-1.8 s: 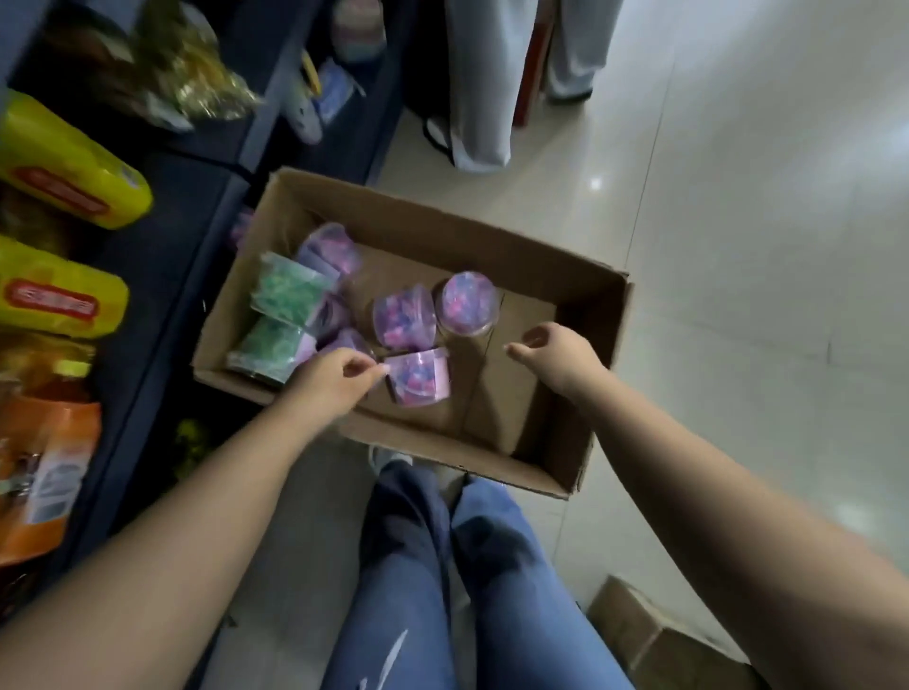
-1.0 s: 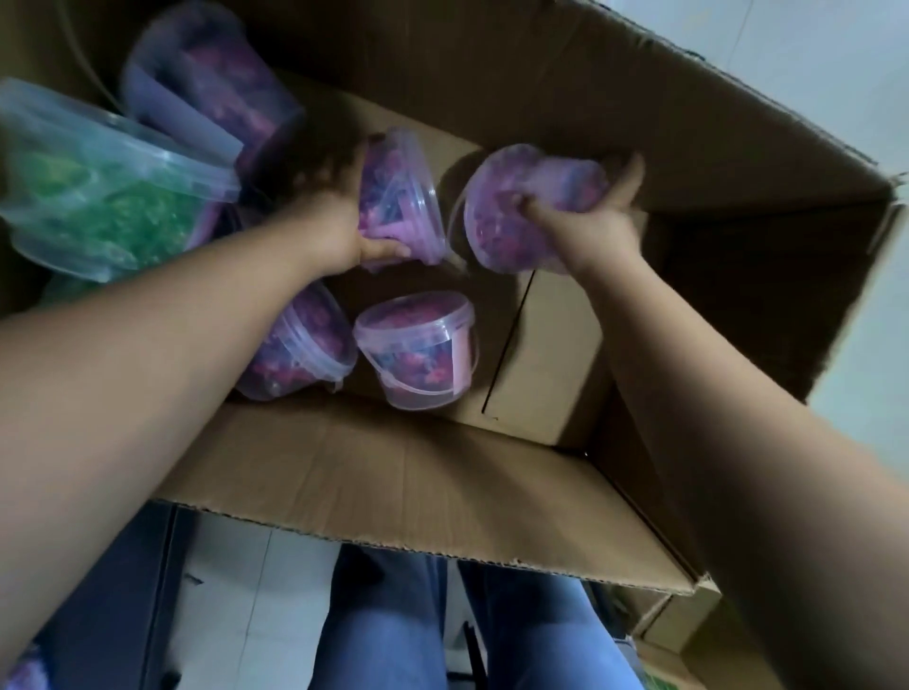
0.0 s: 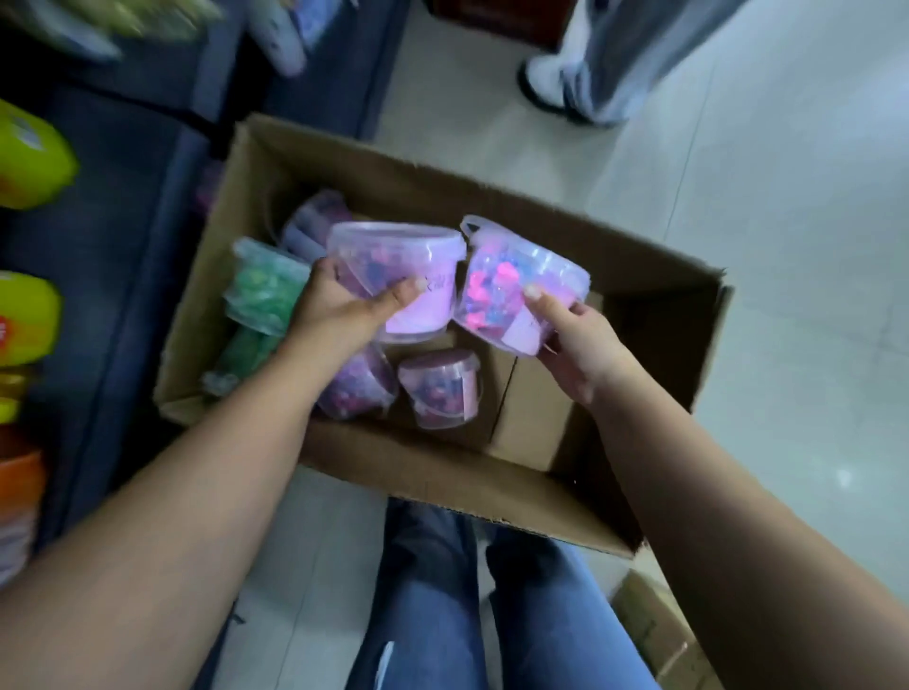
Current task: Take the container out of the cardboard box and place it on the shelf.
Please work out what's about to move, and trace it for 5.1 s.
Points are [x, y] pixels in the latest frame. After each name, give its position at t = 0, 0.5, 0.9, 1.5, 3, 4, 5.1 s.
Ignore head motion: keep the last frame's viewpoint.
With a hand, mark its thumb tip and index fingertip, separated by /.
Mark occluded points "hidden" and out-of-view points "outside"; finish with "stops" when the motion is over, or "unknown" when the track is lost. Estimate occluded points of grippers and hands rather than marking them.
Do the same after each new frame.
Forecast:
clear tub of green laundry pods: [266, 289] [266, 289] [266, 289] [266, 289] [266, 289] [266, 289] [285, 277]

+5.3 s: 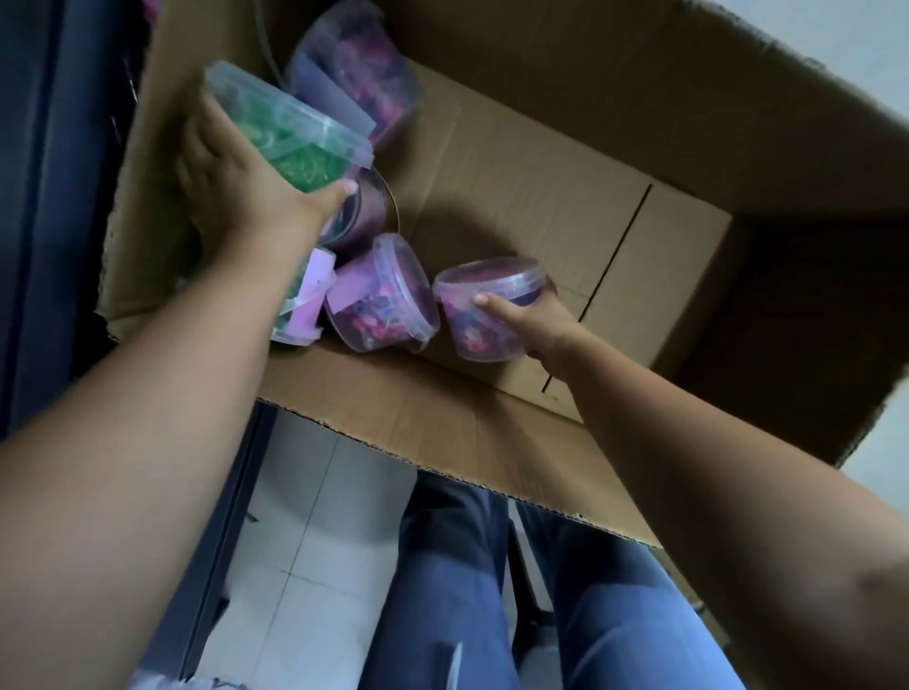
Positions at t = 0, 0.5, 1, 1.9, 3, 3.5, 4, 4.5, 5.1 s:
clear tub of green laundry pods: [288, 138] [269, 135] hidden hidden hidden hidden hidden hidden hidden
clear tub of pink and purple laundry pods: [489, 307] [548, 177] hidden hidden hidden hidden hidden hidden hidden
clear tub of green laundry pods: [301, 299] [301, 299] [301, 299] [301, 299] [301, 299] [301, 299] [301, 299] [301, 299] [280, 279]
left hand: [343, 174]/[189, 81] [378, 120]/[138, 62] unknown
right hand: [470, 300]/[491, 287] [582, 133]/[547, 139] unknown

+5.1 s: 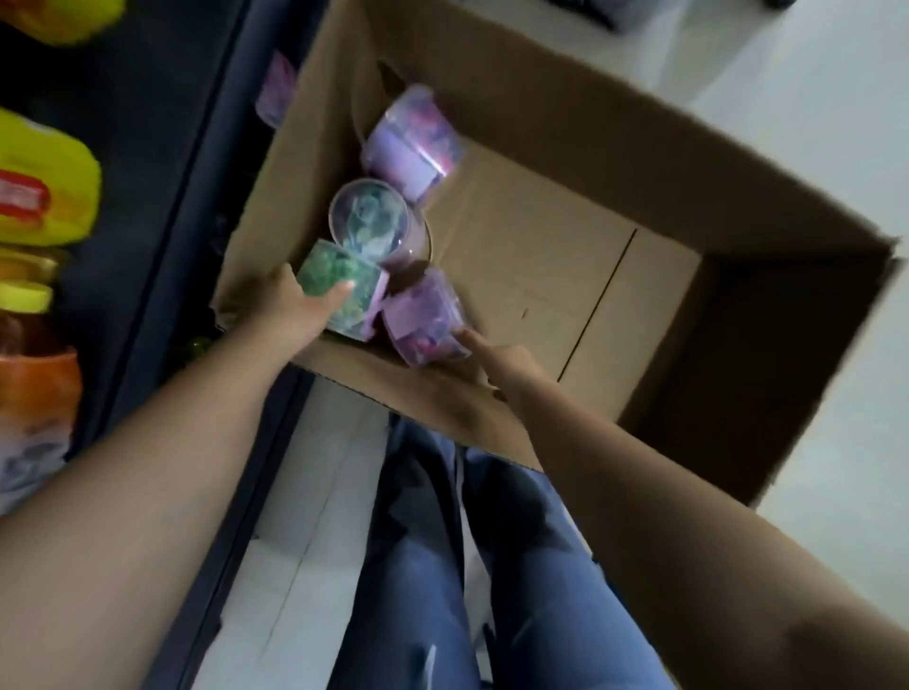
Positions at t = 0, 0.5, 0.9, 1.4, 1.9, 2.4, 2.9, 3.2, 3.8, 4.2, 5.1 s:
clear tub of green laundry pods: [342, 289] [346, 297] [437, 295] [472, 300] [479, 285] hidden hidden hidden hidden hidden hidden
clear tub of pink and purple laundry pods: [425, 319] [439, 300] [576, 305] [607, 328] [602, 322] hidden hidden hidden hidden hidden hidden
left hand: [349, 279]/[289, 271] [368, 304]/[303, 264] [443, 261]/[407, 281] [472, 293]/[419, 253] [509, 291]/[462, 263] unknown
right hand: [459, 334]/[474, 359] [439, 281]/[443, 297] [595, 293]/[592, 313] [617, 313]/[619, 324] [609, 311]/[607, 307] unknown

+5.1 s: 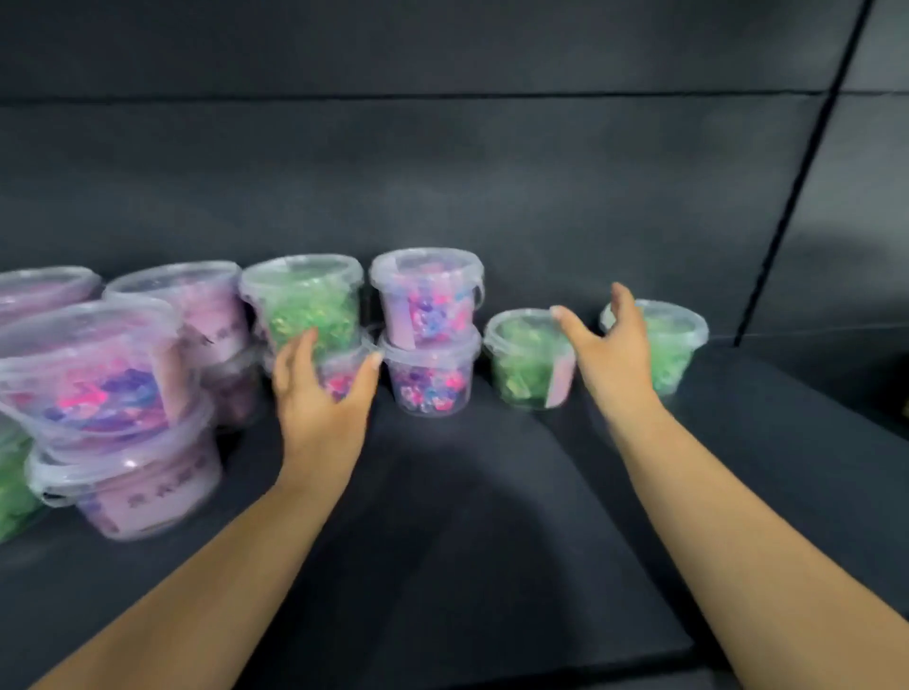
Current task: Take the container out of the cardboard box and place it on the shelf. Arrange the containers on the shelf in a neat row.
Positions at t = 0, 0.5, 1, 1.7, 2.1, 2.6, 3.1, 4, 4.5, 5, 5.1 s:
clear tub of green laundry pods: [533, 357] [532, 351] [448, 441] [280, 449] [297, 448] stops
clear tub of green laundry pods: [662, 346] [647, 344] [570, 411] [423, 439] [418, 450] stops
left hand: [370, 357]/[316, 324] [569, 361]/[489, 339] [482, 488]/[423, 414] [300, 513]/[288, 482] outside outside outside outside outside outside outside
right hand: [554, 305]/[612, 281] [622, 340]/[678, 326] [557, 425]/[609, 374] [438, 461]/[481, 423] outside outside outside outside outside outside outside

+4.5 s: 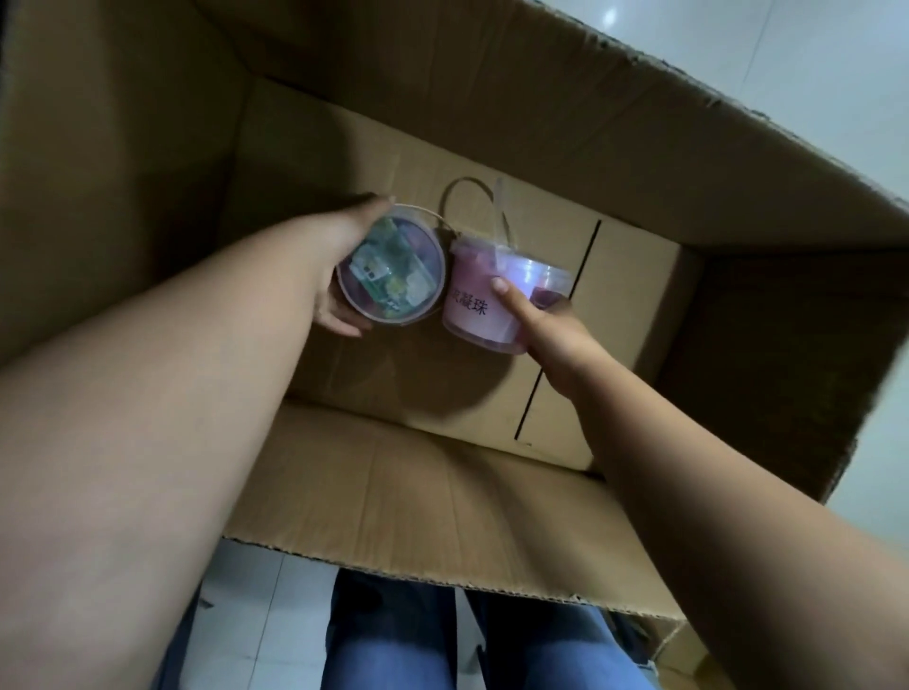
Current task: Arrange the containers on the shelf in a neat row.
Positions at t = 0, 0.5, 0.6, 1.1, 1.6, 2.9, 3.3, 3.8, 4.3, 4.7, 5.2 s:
clear tub of pink and blue pods with handle: [391, 266] [273, 401] hidden hidden hidden hidden hidden hidden hidden hidden hidden
clear tub of pink and purple laundry pods: [503, 296] [550, 364] [665, 526] hidden hidden hidden hidden hidden hidden hidden hidden
left hand: [398, 196]/[376, 274] [267, 529]/[330, 363] unknown
right hand: [483, 281]/[489, 284] [524, 343]/[501, 357] [626, 471]/[535, 470] unknown

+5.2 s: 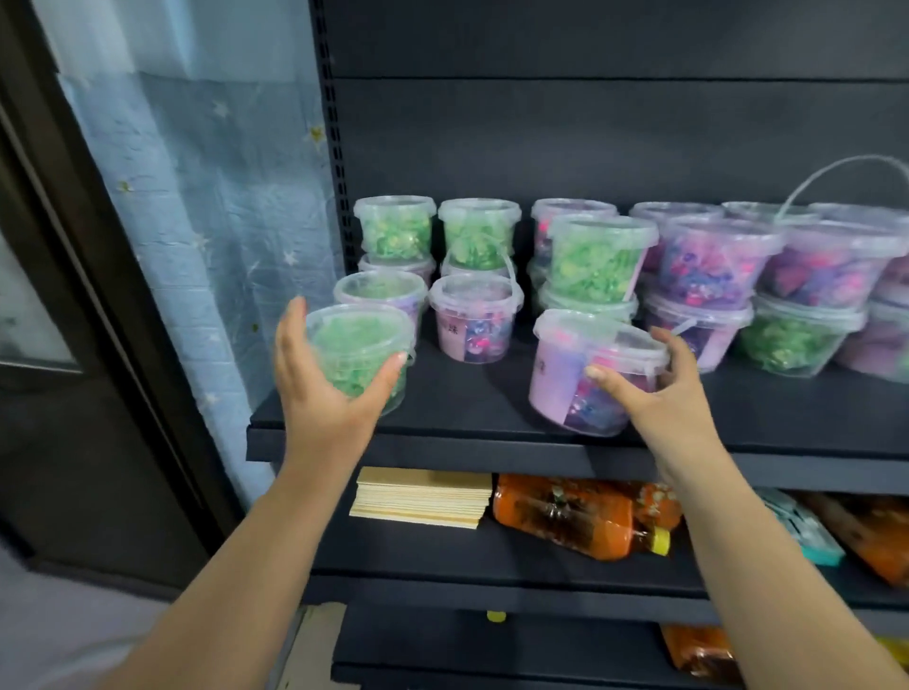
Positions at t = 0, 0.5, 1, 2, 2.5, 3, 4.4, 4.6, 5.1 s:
clear tub of pink and purple laundry pods: [594, 373] [668, 366] [709, 394] outside outside outside outside outside outside
clear tub of pink and purple laundry pods: [476, 316] [478, 316] [549, 361] outside outside outside outside outside outside
left hand: [404, 349]/[300, 291] [510, 307]/[479, 280] [563, 380]/[491, 305] outside outside outside outside outside outside
right hand: [583, 365]/[634, 319] [675, 344]/[719, 316] [722, 379]/[773, 342] outside outside outside outside outside outside

